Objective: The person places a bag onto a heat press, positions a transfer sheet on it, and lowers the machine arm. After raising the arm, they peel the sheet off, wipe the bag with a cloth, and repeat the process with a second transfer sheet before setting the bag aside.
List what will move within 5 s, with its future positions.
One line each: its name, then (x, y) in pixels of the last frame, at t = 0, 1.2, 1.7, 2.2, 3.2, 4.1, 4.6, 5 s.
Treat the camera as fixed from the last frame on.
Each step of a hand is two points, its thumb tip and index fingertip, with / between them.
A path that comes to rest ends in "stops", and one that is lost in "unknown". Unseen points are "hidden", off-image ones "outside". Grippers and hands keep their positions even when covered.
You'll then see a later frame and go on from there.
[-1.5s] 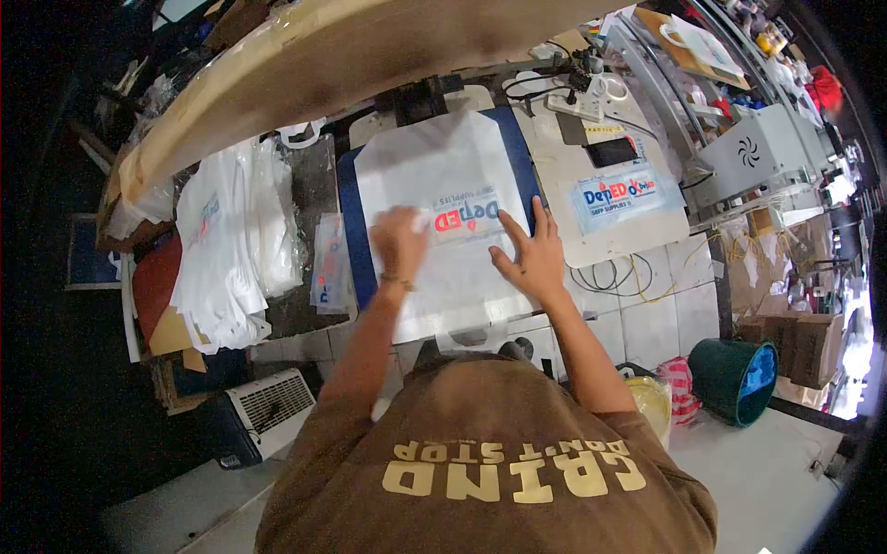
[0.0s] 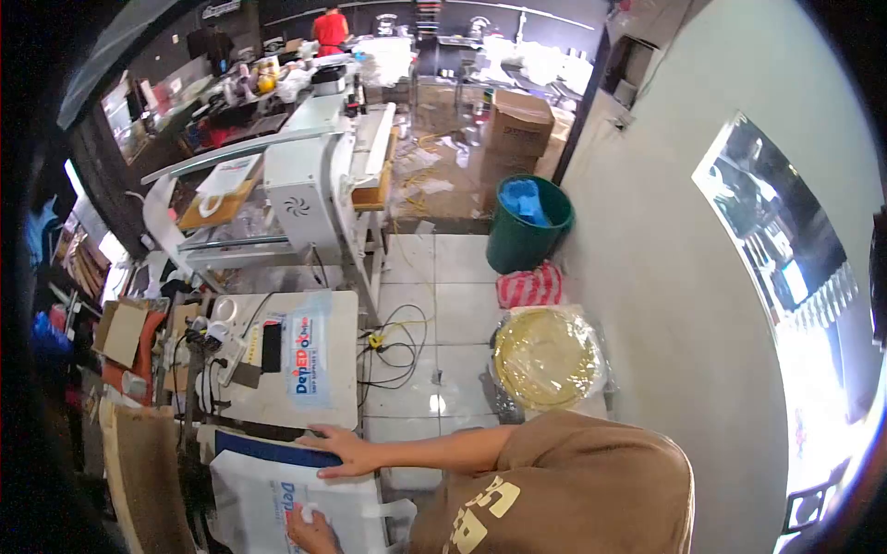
crumpled white cloth: (308, 512) (484, 222) (502, 174) (520, 165) (508, 161) (495, 193) (485, 215) (480, 279)
left hand: (307, 509)/(292, 506) (482, 220)/(482, 212) (501, 177)/(500, 180) (471, 163)/(471, 166) (454, 127)/(453, 130) (437, 159)/(435, 164) (463, 156)/(459, 160) (496, 153)/(494, 154)
right hand: (322, 475)/(300, 433) (474, 219)/(470, 227) (506, 163)/(498, 170) (515, 161)/(518, 164) (493, 156)/(500, 165) (509, 172)/(508, 182) (503, 215)/(501, 220) (493, 285)/(494, 288)

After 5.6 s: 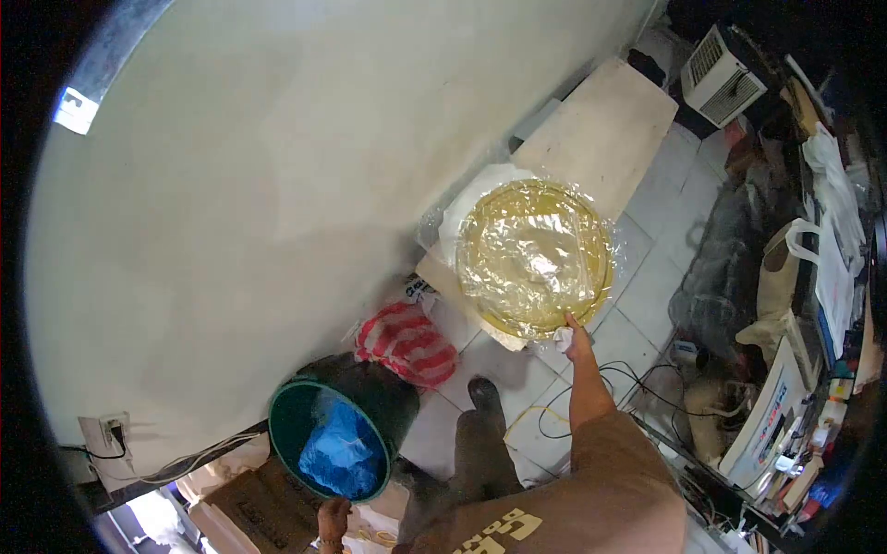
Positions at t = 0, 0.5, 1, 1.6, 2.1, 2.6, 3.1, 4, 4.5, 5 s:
crumpled white cloth: (563, 338) (592, 351) (581, 406) (383, 450) (375, 433) (537, 439) (662, 369) (787, 286) (834, 276) (819, 301)
plastic-wrapped round yellow tray: (535, 259) (555, 273) (464, 366) (311, 467) (320, 448) (334, 454) stops
left hand: (347, 501)/(347, 500) (372, 513)/(374, 514) (368, 488)/(356, 475) (324, 518)/(321, 519) (355, 528)/(348, 520) (339, 493)/(347, 498) (544, 364)/(529, 348) (742, 243)/(734, 233) (791, 193)/(783, 191) (835, 271)/(839, 271)
right hand: (564, 317)/(562, 314) (589, 336)/(593, 323) (563, 391)/(566, 374) (356, 444)/(356, 431) (356, 416)/(358, 388) (519, 418)/(540, 422) (675, 341)/(663, 343) (786, 275)/(785, 281) (834, 257)/(832, 269) (820, 293)/(823, 309)

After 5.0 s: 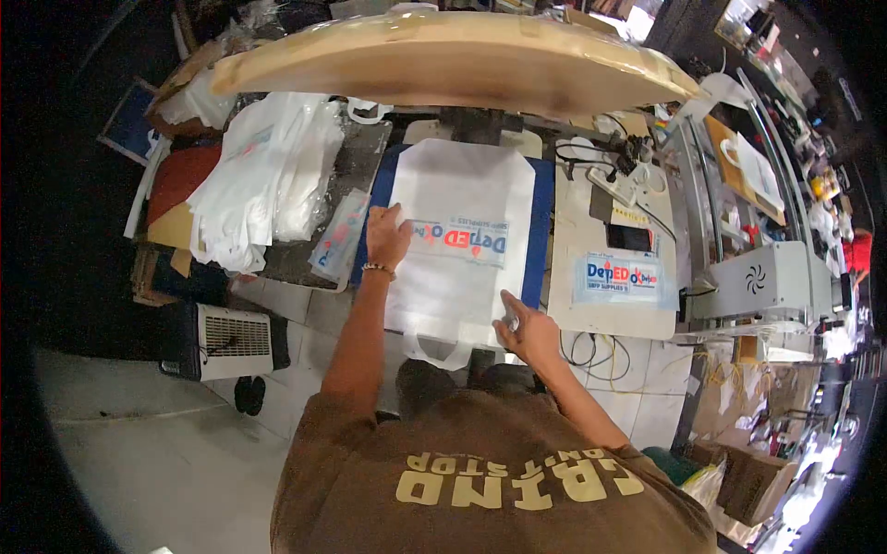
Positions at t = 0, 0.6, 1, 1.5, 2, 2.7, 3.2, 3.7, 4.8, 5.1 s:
white printed tote bag: (457, 242) (451, 232) (451, 232) (455, 236) (461, 268) (582, 484) (529, 524) (544, 510) (548, 484) (548, 484)
crumpled white cloth: (510, 321) (517, 328) (518, 328) (529, 342) (506, 346) (522, 528) (476, 492) (508, 464) (461, 410) (392, 327)
translucent transfer sheet: (455, 241) (451, 236) (456, 255) (412, 344) hidden hidden hidden hidden hidden hidden
left hand: (407, 218)/(399, 203) (437, 277)/(436, 276) (448, 301)/(449, 300) (384, 308)/(387, 306) (324, 283)/(323, 281) (351, 329)/(351, 326) (373, 345)/(371, 348) (358, 359)/(356, 356) (391, 366)/(391, 354) (364, 346)/(365, 325)
right hand: (497, 320)/(508, 290) (499, 315)/(510, 290) (499, 315)/(511, 291) (503, 327)/(527, 321) (496, 358)/(512, 352) (544, 544)/(547, 541) (494, 514)/(498, 513) (527, 480)/(530, 473) (454, 376)/(448, 393) (387, 309)/(370, 307)

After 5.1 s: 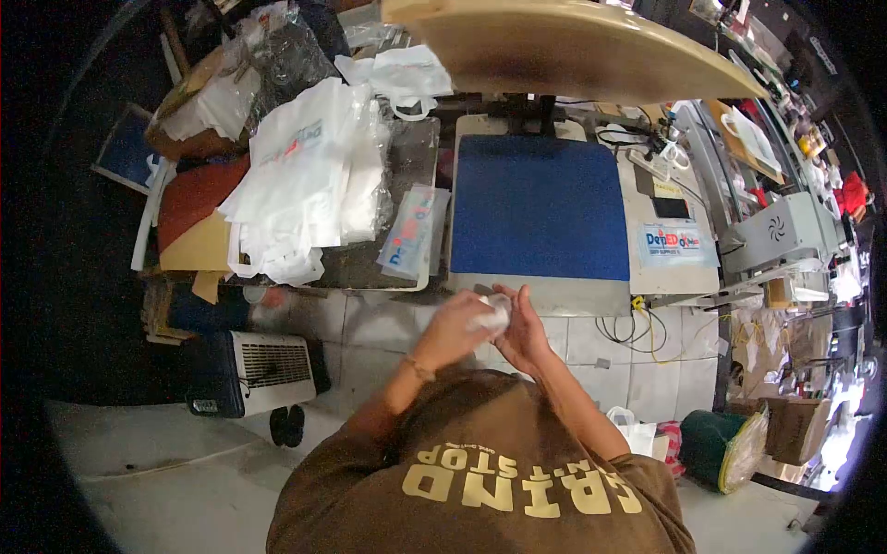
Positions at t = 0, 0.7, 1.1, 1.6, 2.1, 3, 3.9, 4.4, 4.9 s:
white printed tote bag: (294, 166) (292, 160) (332, 189) (536, 250) (550, 254) (540, 234) (540, 227) stops
crumpled white cloth: (492, 314) (388, 240) stops
translucent transfer sheet: (291, 145) (291, 145) (330, 175) (537, 247) (546, 242) (541, 228) (541, 228) (548, 245) (548, 246)
left hand: (494, 329)/(490, 308) (321, 187)/(314, 176) (371, 244)/(373, 233) (487, 259)/(467, 229) (484, 233)/(470, 217) (492, 218)/(479, 194) (536, 261)/(538, 258) (521, 214)/(519, 209) (524, 219)/(520, 209)
right hand: (522, 284)/(491, 289) (425, 283)/(430, 275) (403, 210)/(397, 205) (615, 280)/(600, 277) (649, 305)/(609, 293) (602, 317)/(607, 330) (545, 254)/(559, 243) (560, 266)/(566, 256) (558, 265)/(564, 256)

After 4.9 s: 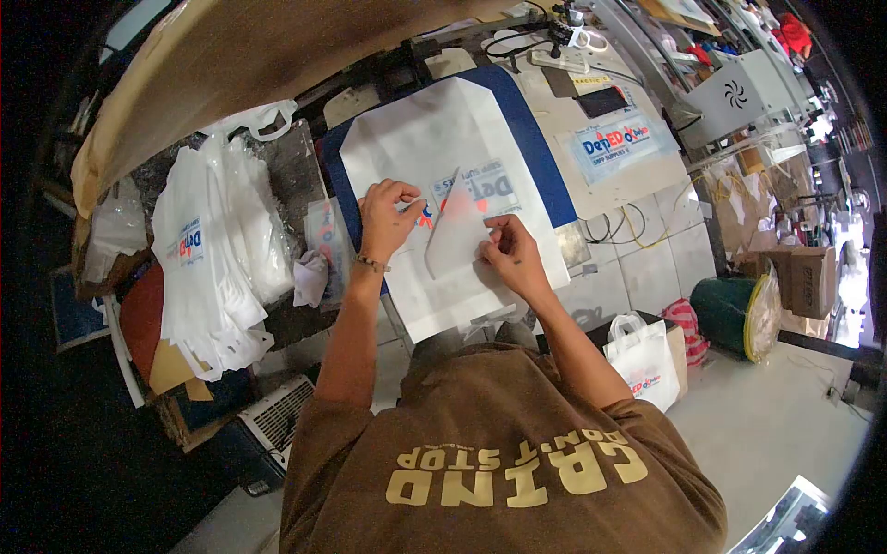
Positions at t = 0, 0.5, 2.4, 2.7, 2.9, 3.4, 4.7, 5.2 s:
white printed tote bag: (448, 205) (448, 205) hidden hidden (466, 231) hidden hidden hidden
heat press arm with upper platen: (256, 58) (256, 58) hidden hidden (469, 153) (507, 220) (463, 201) (465, 199)
translucent transfer sheet: (466, 219) (464, 219) (456, 201) (456, 201) (456, 201) hidden hidden hidden

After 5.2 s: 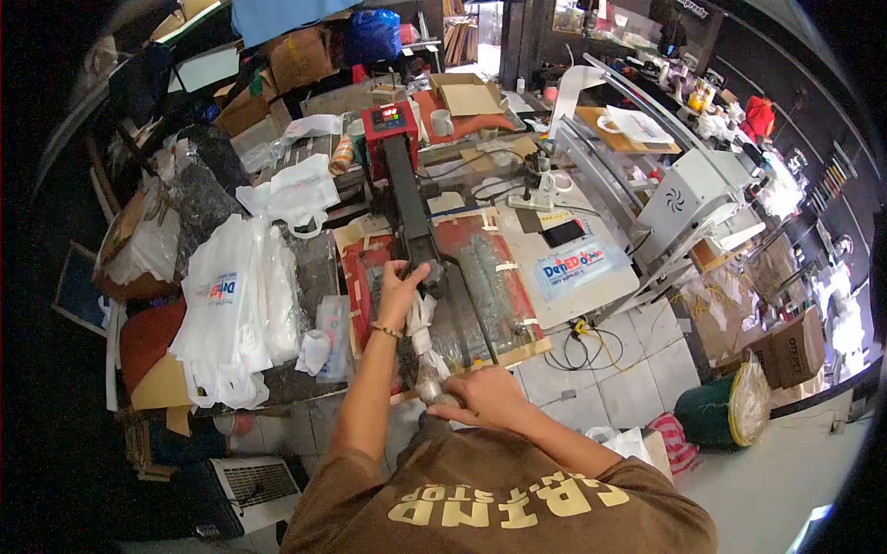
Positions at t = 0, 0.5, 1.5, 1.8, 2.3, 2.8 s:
left hand: (426, 263)/(407, 261) (394, 248)/(385, 255) (366, 248)/(367, 248) (368, 264)/(368, 252) (381, 264)/(371, 250) (379, 265)/(373, 256)
right hand: (434, 409)/(457, 393) (432, 409)/(456, 391) (431, 405)/(458, 388) (431, 404)/(457, 387) (430, 403)/(459, 387) (434, 406)/(439, 373)

